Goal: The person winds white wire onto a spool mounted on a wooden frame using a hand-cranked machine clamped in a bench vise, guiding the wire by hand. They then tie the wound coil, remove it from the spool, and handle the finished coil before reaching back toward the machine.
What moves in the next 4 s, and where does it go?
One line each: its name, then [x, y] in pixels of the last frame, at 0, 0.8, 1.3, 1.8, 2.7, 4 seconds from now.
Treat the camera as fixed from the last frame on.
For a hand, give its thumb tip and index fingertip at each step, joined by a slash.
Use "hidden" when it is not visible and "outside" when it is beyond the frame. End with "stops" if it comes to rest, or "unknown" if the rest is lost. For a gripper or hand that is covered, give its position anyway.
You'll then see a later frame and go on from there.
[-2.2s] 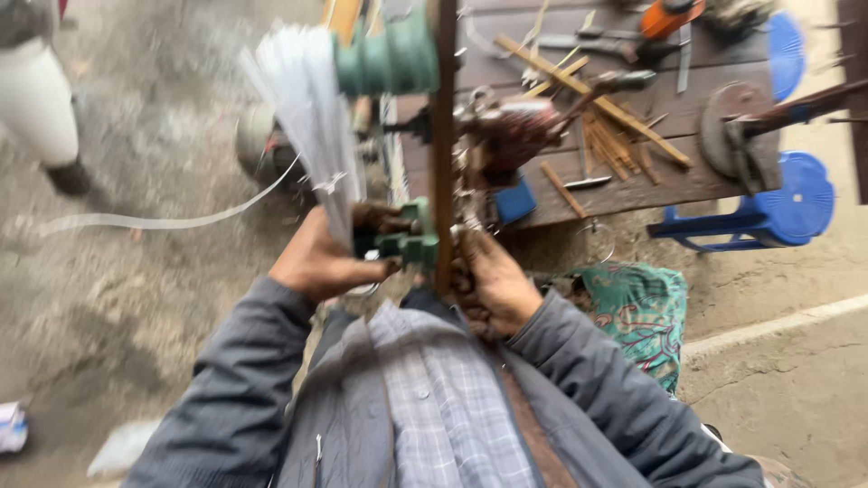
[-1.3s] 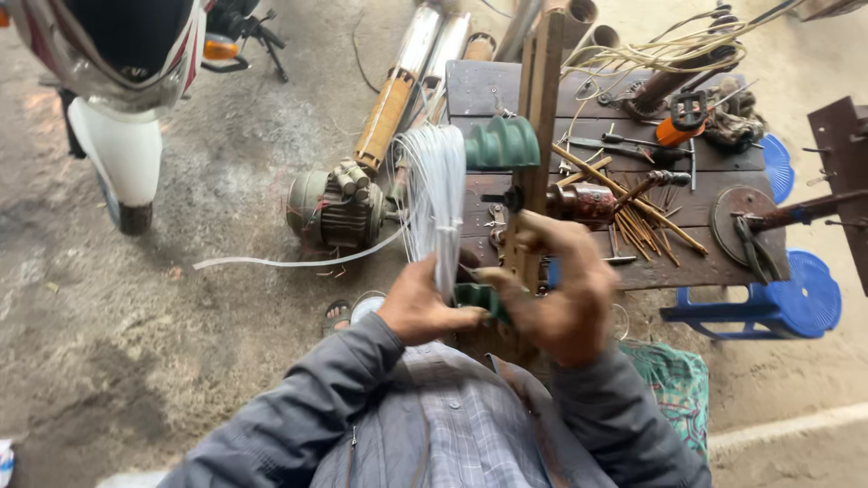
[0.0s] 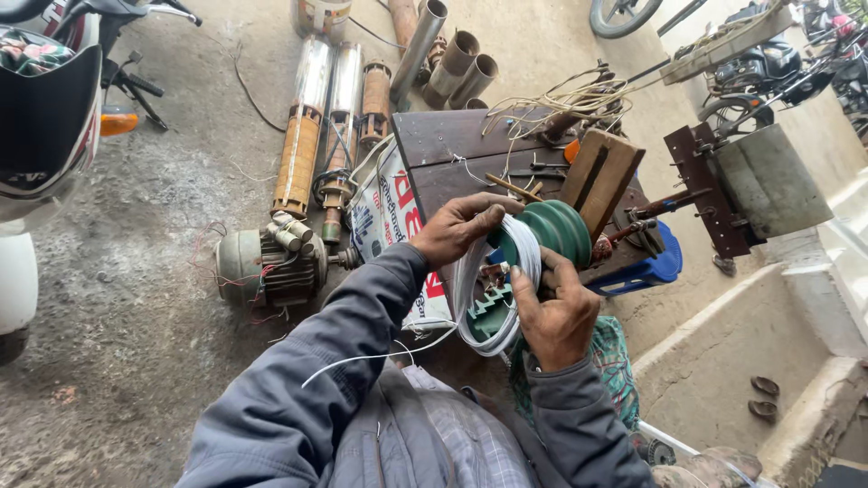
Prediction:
coil of white wire: [492, 285] [494, 289] [497, 293] [501, 297] [494, 291] [513, 282]
wooden winding frame with green stepped spools: [576, 237] [569, 235] [566, 246] [561, 253] [562, 246] [567, 252]
left hand: [499, 216]/[518, 209] [482, 310]/[490, 298] [485, 356]/[497, 327] [492, 365]/[512, 331] [462, 299]/[463, 240] [515, 262]/[527, 239]
right hand: [517, 270]/[536, 250] [507, 291]/[539, 247] [497, 335]/[551, 281] [502, 370]/[544, 332] [483, 367]/[516, 337] [463, 335]/[458, 311]

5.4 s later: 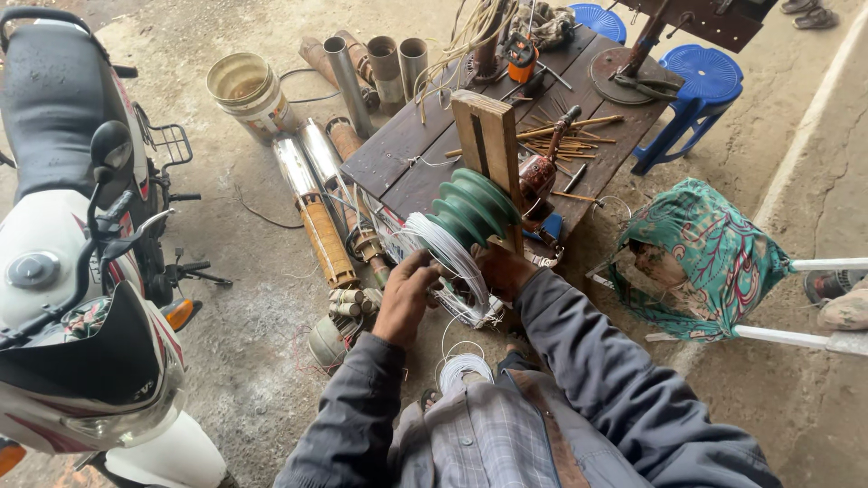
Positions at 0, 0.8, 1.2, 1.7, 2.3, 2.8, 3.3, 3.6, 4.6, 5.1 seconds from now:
wooden winding frame with green stepped spools: [491, 197] [492, 192] [474, 206] stops
short twisted white tie wire: [423, 161] [423, 161] [423, 161] [423, 161] [423, 161] [423, 161] [458, 167] [544, 108] [636, 355] [650, 301]
left hand: [432, 267]/[444, 263] [499, 295]/[493, 284] [475, 299]/[458, 277] [428, 264]/[401, 254] [368, 432]/[368, 429] [435, 450]/[432, 449] [471, 446]/[466, 444] [465, 425]/[461, 421] [660, 377]/[634, 351] [673, 305]/[660, 293]
right hand: [473, 283]/[445, 275] [510, 232]/[511, 225] [550, 233]/[544, 230] [549, 166]/[546, 170] [441, 159]/[439, 153] [460, 172]/[446, 159] [463, 151]/[465, 155] [549, 108]/[545, 115] [662, 379]/[653, 381] [694, 305]/[691, 311]

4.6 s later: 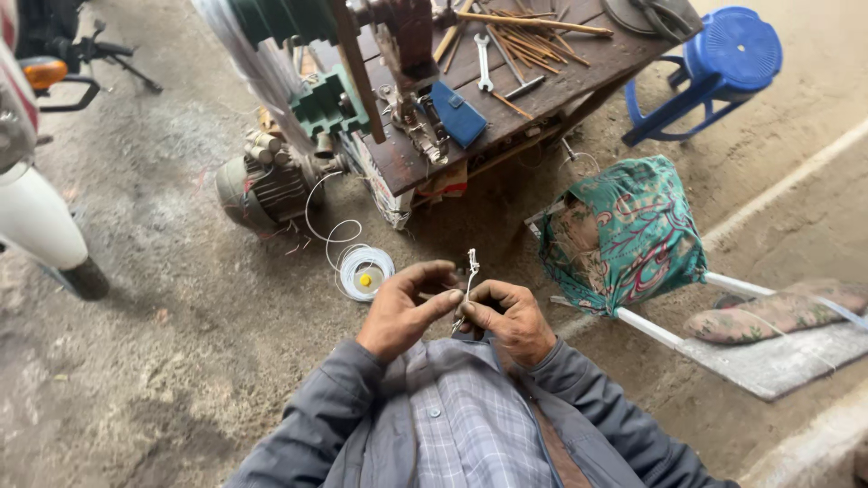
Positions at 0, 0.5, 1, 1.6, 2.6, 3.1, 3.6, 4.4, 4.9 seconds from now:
short twisted white tie wire: [469, 282] [535, 224] [593, 179] [573, 105] [576, 28] [571, 27] [582, 5] [549, 100] [447, 211]
left hand: [458, 300]/[456, 271] [515, 240]/[513, 225] [559, 201]/[557, 182] [538, 134]/[529, 131] [530, 63]/[526, 58] [537, 69]/[536, 71] [552, 54]/[553, 70] [457, 113]/[454, 120] [408, 256]/[399, 257]
right hand: [471, 307]/[464, 307] [539, 249]/[537, 255] [584, 208]/[579, 216] [577, 143]/[564, 151] [569, 63]/[562, 72] [569, 68]/[561, 77] [574, 38]/[567, 30] [589, 93]/[582, 97] [495, 190]/[500, 186]

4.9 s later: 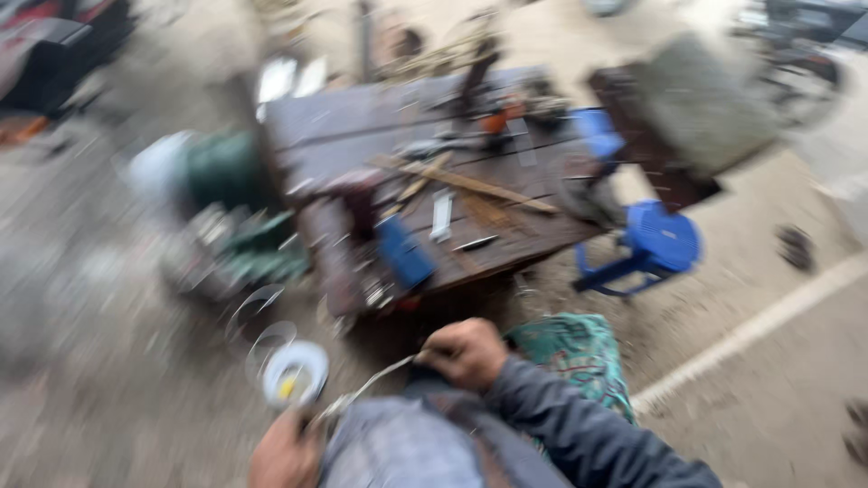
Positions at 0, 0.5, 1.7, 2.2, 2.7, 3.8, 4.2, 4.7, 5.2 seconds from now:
coil of white wire: [163, 183] [163, 183] [163, 183] [198, 218] [196, 223] [202, 249] [199, 242] [191, 239] [189, 239]
wooden winding frame with green stepped spools: [258, 149] [258, 149] [258, 149] [258, 149] [255, 166] [263, 184] [262, 184] [255, 204] [255, 204]
short twisted white tie wire: [366, 384] [291, 412] [304, 250] [298, 276] [251, 302] [252, 346] [251, 348] [250, 351] [255, 341]
left hand: [325, 407]/[316, 406] [303, 433]/[301, 423] [185, 269]/[181, 243] [226, 223]/[221, 220] [244, 261]/[251, 266] [243, 317]/[270, 317] [260, 318]/[266, 323] [256, 324]/[256, 325] [271, 324]/[267, 322]
right hand: [421, 363]/[427, 359] [280, 428]/[274, 399] [306, 282]/[311, 273] [274, 287]/[277, 286] [224, 300]/[221, 284] [230, 344]/[226, 344] [237, 350]/[240, 332] [236, 349]/[244, 354] [238, 340]/[252, 321]

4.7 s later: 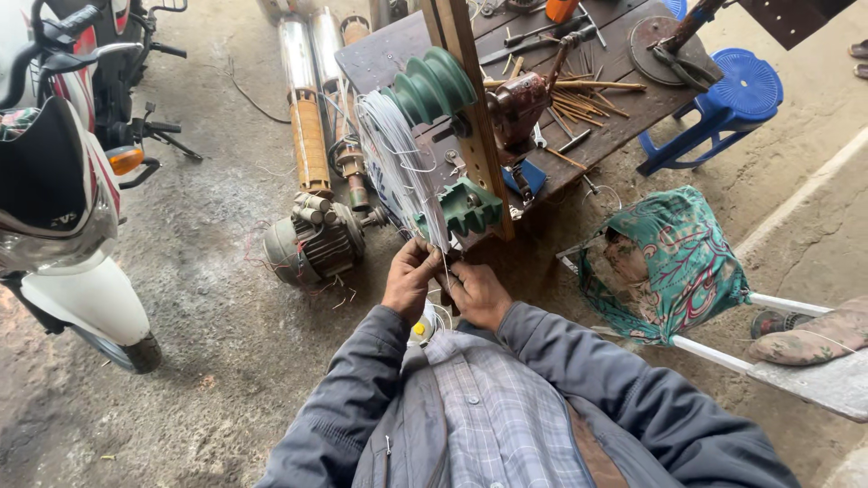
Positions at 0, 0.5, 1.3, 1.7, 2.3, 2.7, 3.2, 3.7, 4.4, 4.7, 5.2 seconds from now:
short twisted white tie wire: [445, 271] [446, 261] [440, 257] [439, 256] [438, 248] [425, 242] [431, 243] [433, 251] [436, 257] [443, 261] [446, 253]
left hand: [445, 245]/[442, 247] [449, 246]/[444, 246] [438, 243]/[423, 221] [440, 242]/[430, 213] [435, 234]/[423, 215] [421, 231]/[419, 214] [428, 229]/[412, 216] [424, 243]/[410, 232] [418, 249]/[421, 245] [434, 245]/[445, 246] [437, 243]/[433, 246]
right hand: [432, 272]/[436, 277] [439, 261]/[443, 243] [434, 240]/[436, 231] [432, 240]/[435, 229] [426, 246]/[435, 229] [408, 225]/[416, 216] [424, 237]/[426, 225] [425, 235]/[422, 231] [420, 241]/[411, 234] [435, 284]/[423, 284] [449, 295]/[443, 290]

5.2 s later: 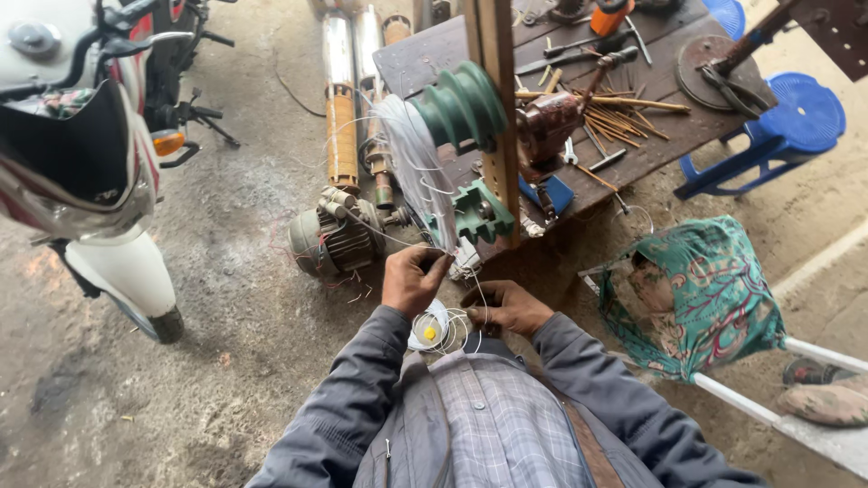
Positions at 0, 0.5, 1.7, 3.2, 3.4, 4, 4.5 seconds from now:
coil of white wire: [416, 172] [427, 172] [428, 175] [429, 177] [428, 170] [371, 206] [339, 291]
wooden winding frame with green stepped spools: [498, 129] [495, 116] [488, 93] [513, 110] [506, 113] [404, 152] [320, 221]
left hand: [453, 254]/[449, 257] [457, 268]/[448, 268] [386, 100]/[391, 79] [432, 117]/[436, 101] [420, 120]/[427, 106] [320, 132]/[331, 121] [345, 253]/[337, 271]
right hand: [459, 309]/[455, 303] [475, 256]/[469, 227] [478, 255]/[469, 221] [464, 250]/[470, 244] [446, 297]/[455, 283] [596, 231]/[592, 239] [614, 249]/[617, 254]

